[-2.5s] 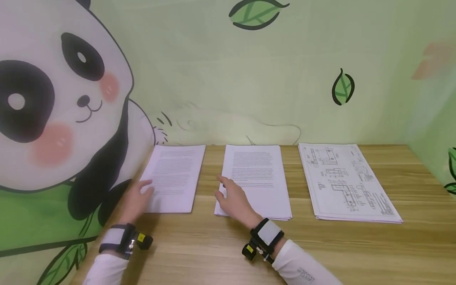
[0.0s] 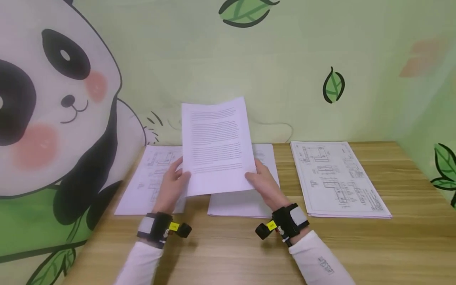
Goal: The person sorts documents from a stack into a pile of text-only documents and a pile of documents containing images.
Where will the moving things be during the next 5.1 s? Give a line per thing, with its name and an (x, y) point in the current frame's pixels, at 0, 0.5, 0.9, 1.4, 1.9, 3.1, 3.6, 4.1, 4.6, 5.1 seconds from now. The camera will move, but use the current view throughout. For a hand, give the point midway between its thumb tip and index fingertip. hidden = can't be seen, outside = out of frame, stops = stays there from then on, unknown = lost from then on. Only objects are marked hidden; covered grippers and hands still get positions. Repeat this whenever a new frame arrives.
text-only document: (217, 147) (241, 159) (245, 172) (246, 177) stops
technical drawing with red stamp: (151, 178) (151, 178) (151, 178) (151, 178) (151, 178) (151, 178) (151, 178) (151, 178) (161, 176) (165, 177)
left hand: (188, 162) (208, 167) (214, 177) (215, 182) (213, 185) (152, 167) (148, 181) (149, 186) (152, 185) (156, 187)
right hand: (241, 164) (263, 170) (265, 180) (267, 185) (268, 184) (214, 166) (196, 179) (191, 183) (194, 183) (189, 185)

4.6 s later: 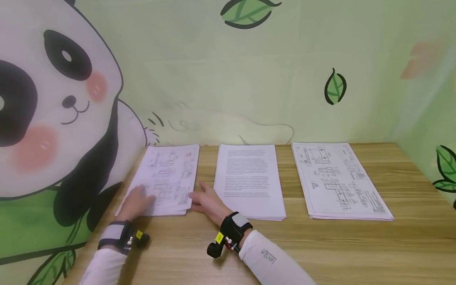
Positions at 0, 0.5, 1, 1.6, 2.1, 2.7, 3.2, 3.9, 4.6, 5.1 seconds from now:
technical drawing with red stamp: (164, 179) (171, 180) (176, 179) (180, 177) (199, 161) (237, 153) (269, 148) (314, 162) (335, 174) (333, 179)
left hand: (153, 186) (156, 188) (158, 185) (160, 182) (175, 173) (207, 164) (234, 160) (276, 169) (300, 188) (301, 191)
right hand: (195, 184) (190, 187) (197, 186) (204, 184) (224, 171) (263, 162) (287, 161) (334, 164) unknown

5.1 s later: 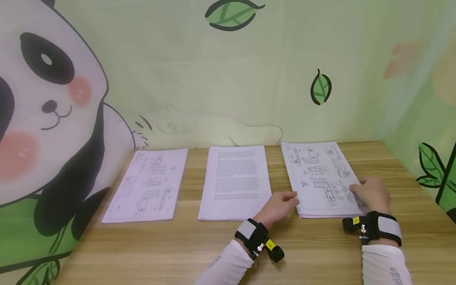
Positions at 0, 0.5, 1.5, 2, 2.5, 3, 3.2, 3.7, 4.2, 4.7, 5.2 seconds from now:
technical drawing sheet: (148, 184) (148, 184) (148, 184) (148, 184) (148, 184) (148, 184) (148, 184) (153, 183) (165, 183) (171, 178) (184, 156)
left hand: (290, 192) (286, 186) (207, 165) (163, 171) (137, 180) (131, 193) (132, 194) (137, 193) (148, 196) (154, 190) (164, 173)
right hand: (341, 182) (337, 169) (262, 162) (229, 166) (205, 174) (186, 185) (184, 186) (185, 186) (183, 188) (194, 187) (210, 172)

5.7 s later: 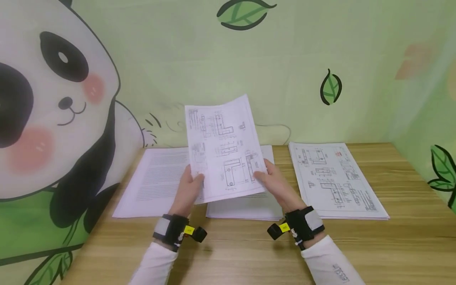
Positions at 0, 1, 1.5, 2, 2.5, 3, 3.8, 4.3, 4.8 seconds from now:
technical drawing sheet: (224, 150) (309, 157) (330, 172) (331, 178) stops
left hand: (201, 164) (275, 174) (295, 189) (299, 192) (287, 186) (246, 176) (182, 169) (157, 179) (144, 189)
right hand: (250, 162) (332, 162) unknown

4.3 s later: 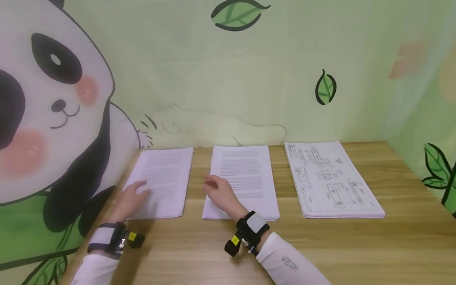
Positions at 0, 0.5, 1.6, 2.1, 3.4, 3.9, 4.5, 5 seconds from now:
text-only document: (156, 181) (156, 181) (168, 181) (176, 172) (240, 174) (241, 179) (238, 180) (234, 178)
left hand: (153, 181) (140, 191) (151, 195) (156, 187) (213, 179) (212, 185) (207, 184) (177, 176)
right hand: (202, 178) (190, 188) (186, 188) (198, 184) (267, 167) (267, 173) (266, 172) (248, 166)

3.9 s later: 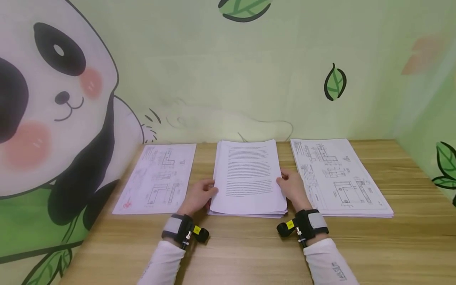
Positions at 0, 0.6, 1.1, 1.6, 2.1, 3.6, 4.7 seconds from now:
technical drawing with red stamp: (157, 177) (157, 177) (157, 177) (157, 177) (157, 177) (177, 177) (210, 154)
left hand: (216, 181) (210, 181) (181, 171) (149, 174) (142, 181) (161, 186) (186, 169)
right hand: (272, 170) (271, 169) (253, 162) (221, 167) (199, 175) (196, 183) (238, 167)

